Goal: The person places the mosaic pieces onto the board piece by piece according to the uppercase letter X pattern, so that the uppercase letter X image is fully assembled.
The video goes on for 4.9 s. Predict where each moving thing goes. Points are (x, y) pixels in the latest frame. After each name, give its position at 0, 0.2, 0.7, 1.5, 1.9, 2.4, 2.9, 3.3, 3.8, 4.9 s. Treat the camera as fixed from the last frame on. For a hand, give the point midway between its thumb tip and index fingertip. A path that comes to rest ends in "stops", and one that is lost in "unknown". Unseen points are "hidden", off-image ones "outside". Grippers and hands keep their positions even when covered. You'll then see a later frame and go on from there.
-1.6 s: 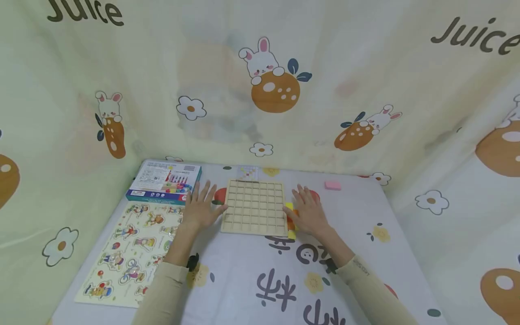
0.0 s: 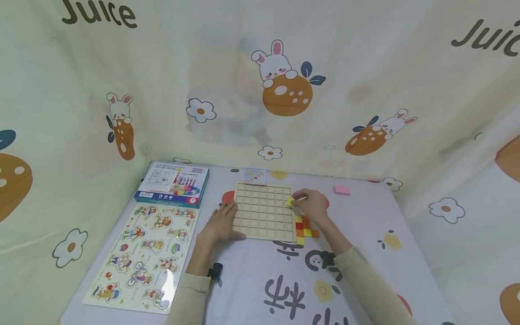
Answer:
yellow square mosaic tile: (290, 202) (280, 197) (258, 192) (248, 192) stops
yellow square mosaic tile: (298, 218) (298, 218) (298, 218) (298, 218) (298, 218) (298, 218) (298, 218) (298, 218) (299, 219) (271, 201)
right hand: (300, 198) (290, 194) (269, 188) (258, 189) (264, 186) (287, 189) (301, 205) (307, 215) (306, 213) (280, 195)

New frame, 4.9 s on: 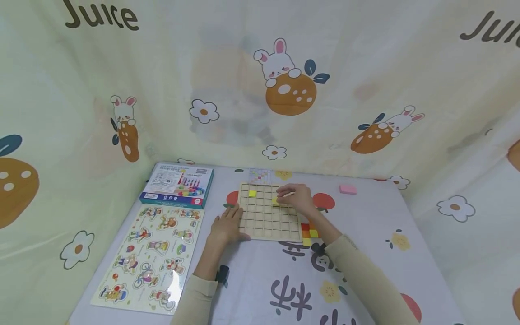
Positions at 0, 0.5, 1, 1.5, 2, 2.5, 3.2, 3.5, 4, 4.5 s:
yellow square mosaic tile: (275, 201) (262, 202) stops
red square mosaic tile: (305, 227) (305, 227) (305, 227) (305, 227) (305, 227) (305, 227) (305, 219) (297, 212) (282, 208) (272, 208)
right hand: (285, 195) (272, 194) (269, 195) (282, 192) (300, 201) (311, 221) (314, 212) (307, 206) (292, 202) (282, 202)

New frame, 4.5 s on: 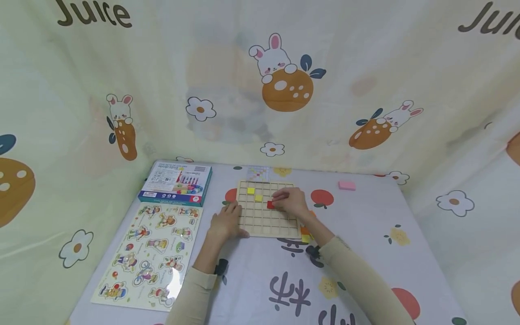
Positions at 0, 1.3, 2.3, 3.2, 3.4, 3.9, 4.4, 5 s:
yellow square mosaic tile: (314, 233) (314, 233) (314, 233) (314, 233) (313, 230) (294, 218) (279, 214) (275, 214)
right hand: (280, 199) (292, 201) (324, 228) (321, 228) (321, 222) (303, 210) (289, 206) (284, 208)

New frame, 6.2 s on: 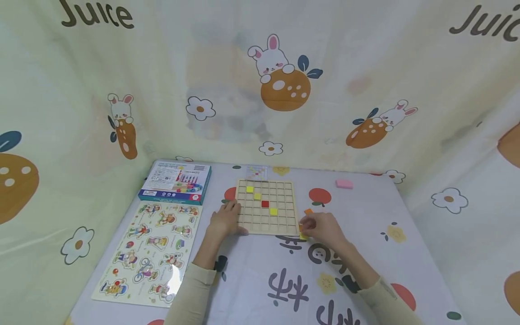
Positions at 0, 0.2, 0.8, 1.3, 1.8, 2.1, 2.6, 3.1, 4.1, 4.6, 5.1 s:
yellow square mosaic tile: (303, 237) (303, 235) (303, 235) (302, 234) (302, 235) (302, 235) (303, 236) (302, 238) (293, 244) (293, 244) (287, 221)
right hand: (309, 226) (311, 231) (310, 229) (310, 230) (310, 230) (310, 232) (310, 232) (310, 232) (301, 239) (300, 235) (296, 214)

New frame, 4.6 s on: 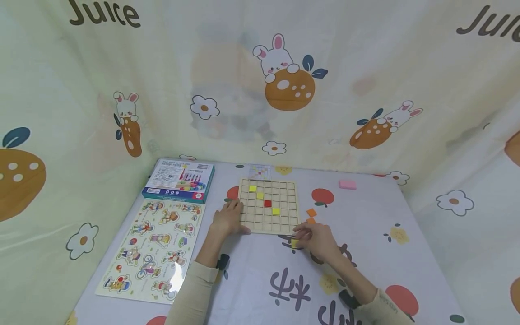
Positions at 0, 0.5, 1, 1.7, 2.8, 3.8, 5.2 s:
yellow square mosaic tile: (295, 244) (289, 221) (285, 218) stops
orange square mosaic tile: (311, 213) (311, 213) (311, 213) (311, 213) (311, 213) (306, 204) (283, 191)
right hand: (302, 235) (299, 214) (294, 212) (299, 207) (323, 202) (314, 197) (293, 184)

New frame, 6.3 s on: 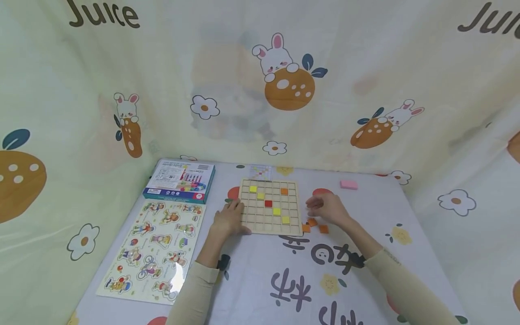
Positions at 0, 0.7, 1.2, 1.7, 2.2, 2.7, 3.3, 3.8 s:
orange square mosaic tile: (312, 222) (311, 222) (303, 208) (287, 201) (279, 198) stops
right hand: (314, 207) (319, 215) (311, 201) (296, 193) (288, 190) (286, 192) (296, 197) (310, 216)

